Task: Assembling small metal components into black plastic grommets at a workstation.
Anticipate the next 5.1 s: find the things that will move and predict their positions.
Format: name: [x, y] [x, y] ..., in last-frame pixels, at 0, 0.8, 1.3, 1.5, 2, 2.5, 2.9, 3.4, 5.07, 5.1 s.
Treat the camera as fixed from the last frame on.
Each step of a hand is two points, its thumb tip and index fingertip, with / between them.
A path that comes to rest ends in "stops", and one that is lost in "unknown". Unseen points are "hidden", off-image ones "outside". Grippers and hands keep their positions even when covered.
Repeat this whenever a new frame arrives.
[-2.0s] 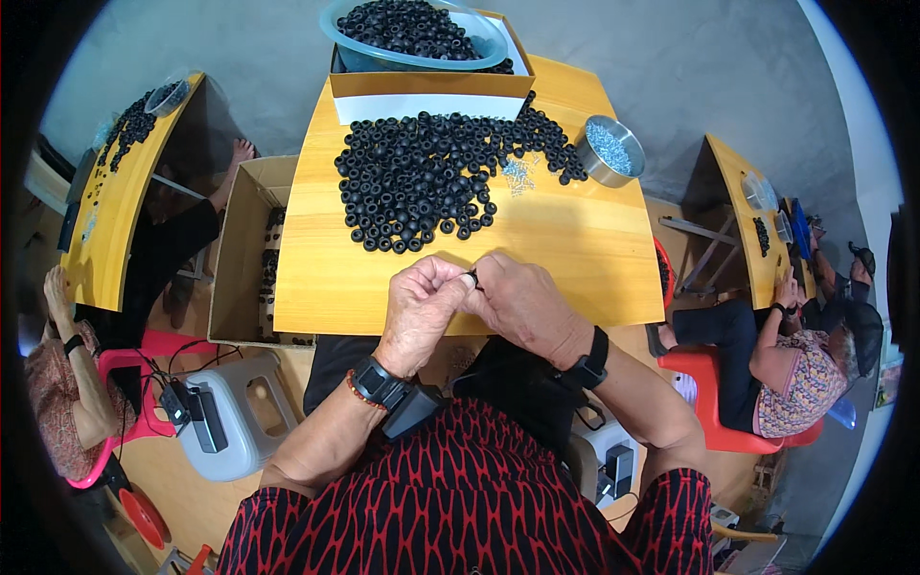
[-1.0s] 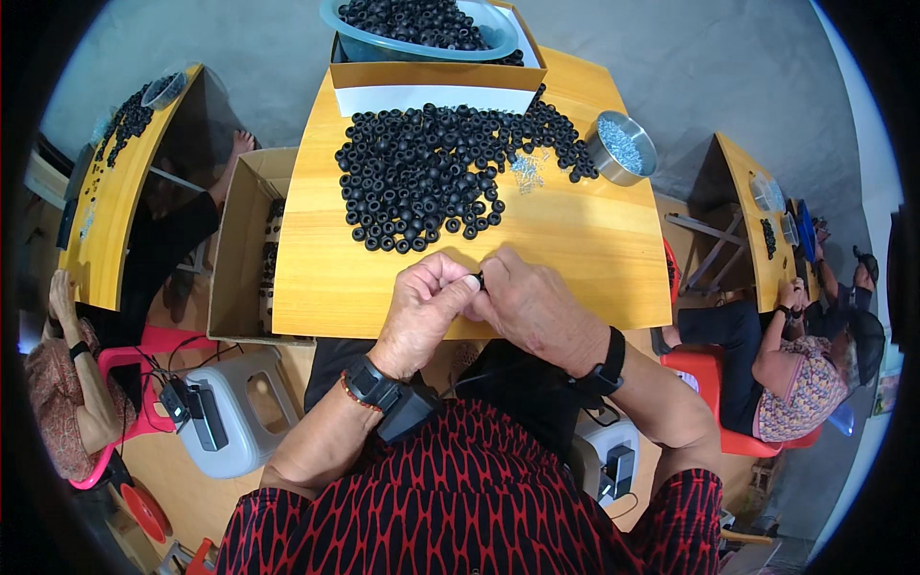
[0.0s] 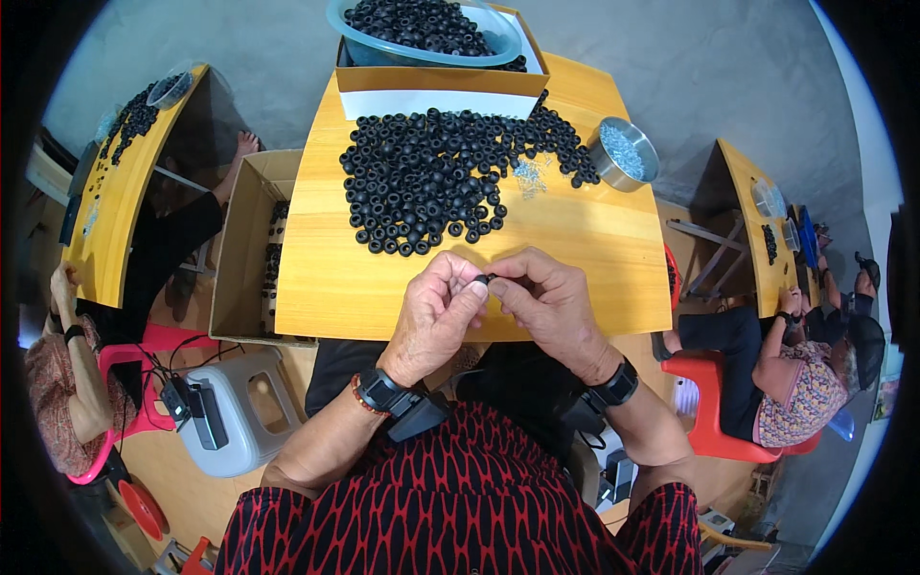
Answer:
right hand: [496, 286]/[491, 273] [505, 287]/[488, 269] [507, 285]/[494, 267] [505, 283]/[498, 267] [510, 283]/[500, 271] [511, 290]/[498, 282] [511, 289]/[503, 274] [508, 282]/[503, 271] [487, 308]/[506, 291] [487, 308]/[508, 292]

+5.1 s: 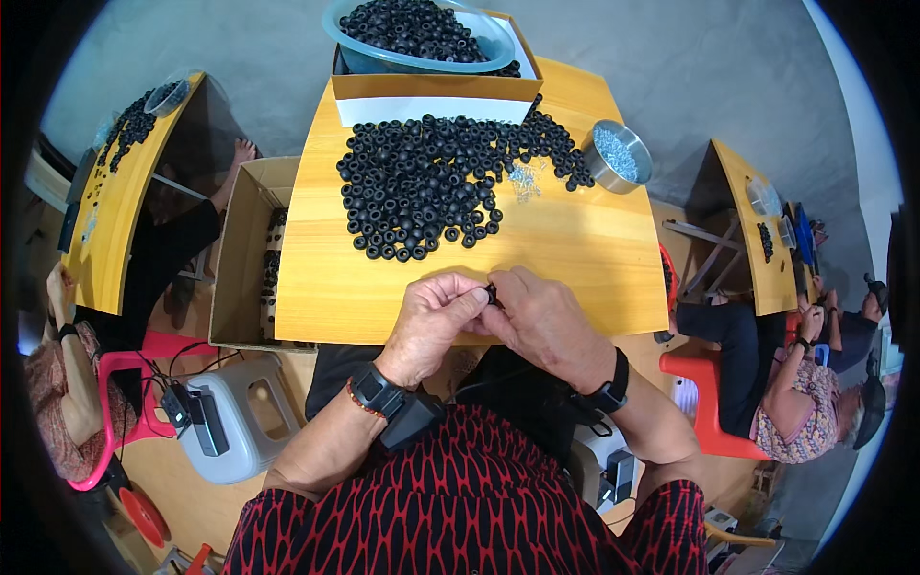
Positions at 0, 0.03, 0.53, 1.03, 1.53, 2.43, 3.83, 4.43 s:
black plastic grommet: [492, 227] [492, 227] [492, 227] [492, 227] [492, 227] [502, 249] [477, 274] [476, 269]
left hand: [481, 291]/[487, 296] [481, 291]/[487, 297] [486, 299]/[492, 306] [484, 291]/[492, 302] [478, 284]/[486, 294] [291, 209]/[282, 192] [472, 289]/[463, 282] [473, 283]/[464, 271]
right hand: [484, 312]/[503, 295] [484, 312]/[504, 296] [486, 320]/[502, 306] [487, 314]/[502, 301] [476, 304]/[492, 298] [501, 255]/[507, 246] [562, 194]/[562, 193] [559, 211]/[559, 207]

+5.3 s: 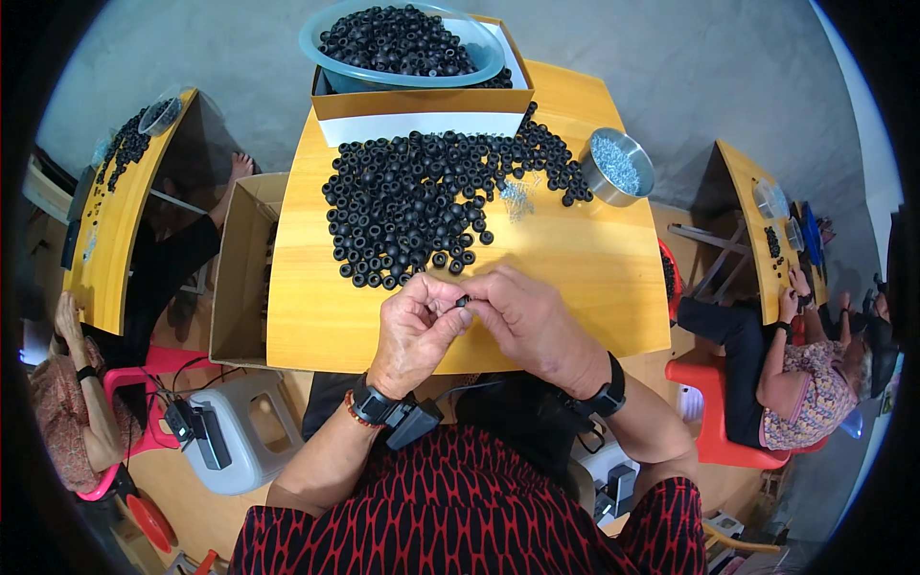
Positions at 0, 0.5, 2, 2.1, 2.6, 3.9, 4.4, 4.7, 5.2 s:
right hand: [475, 307]/[470, 296] [478, 307]/[476, 298] [501, 221]/[501, 223] [506, 233]/[509, 231] [515, 254]/[511, 245] [479, 297]/[477, 285] stops

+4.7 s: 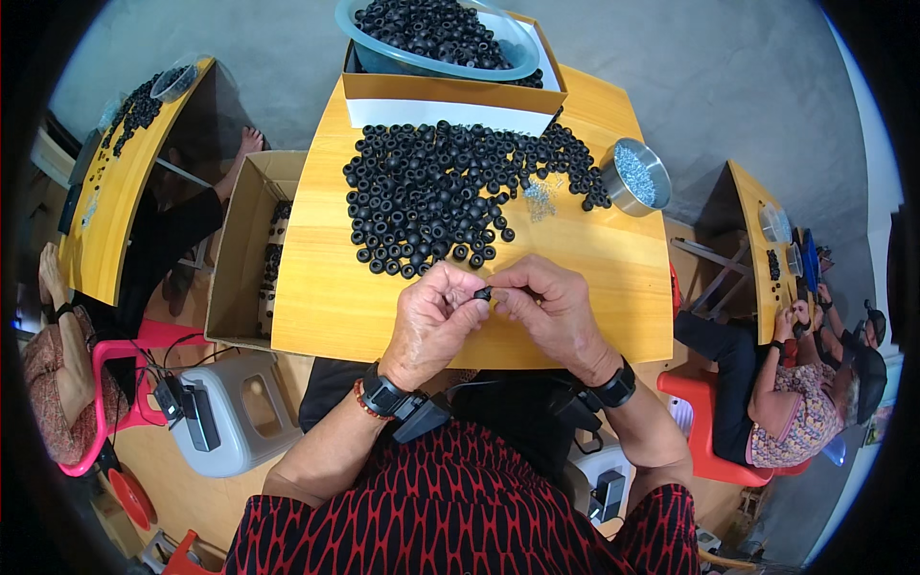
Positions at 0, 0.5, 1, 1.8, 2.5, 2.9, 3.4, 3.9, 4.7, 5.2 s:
right hand: [500, 295]/[495, 286] [496, 295]/[494, 285] [497, 294]/[493, 289] [492, 315]/[490, 272] [478, 309]/[506, 289] [484, 315]/[505, 293] [484, 308]/[510, 293] [508, 302]/[503, 286] [487, 311]/[512, 297] [478, 305]/[502, 296]

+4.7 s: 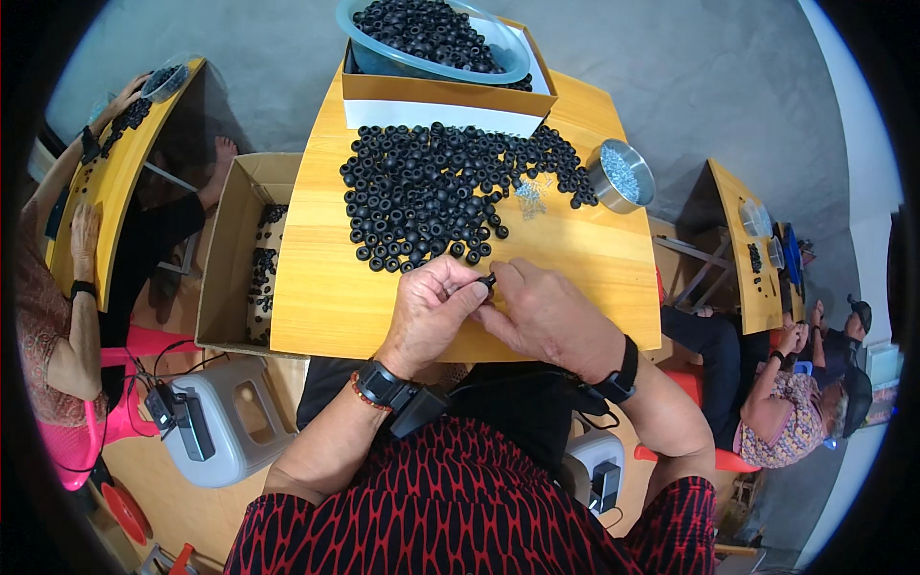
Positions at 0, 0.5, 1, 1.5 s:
right hand: [486, 306]/[509, 292] [476, 301]/[499, 291] [475, 299]/[497, 295] [465, 298]/[488, 292]

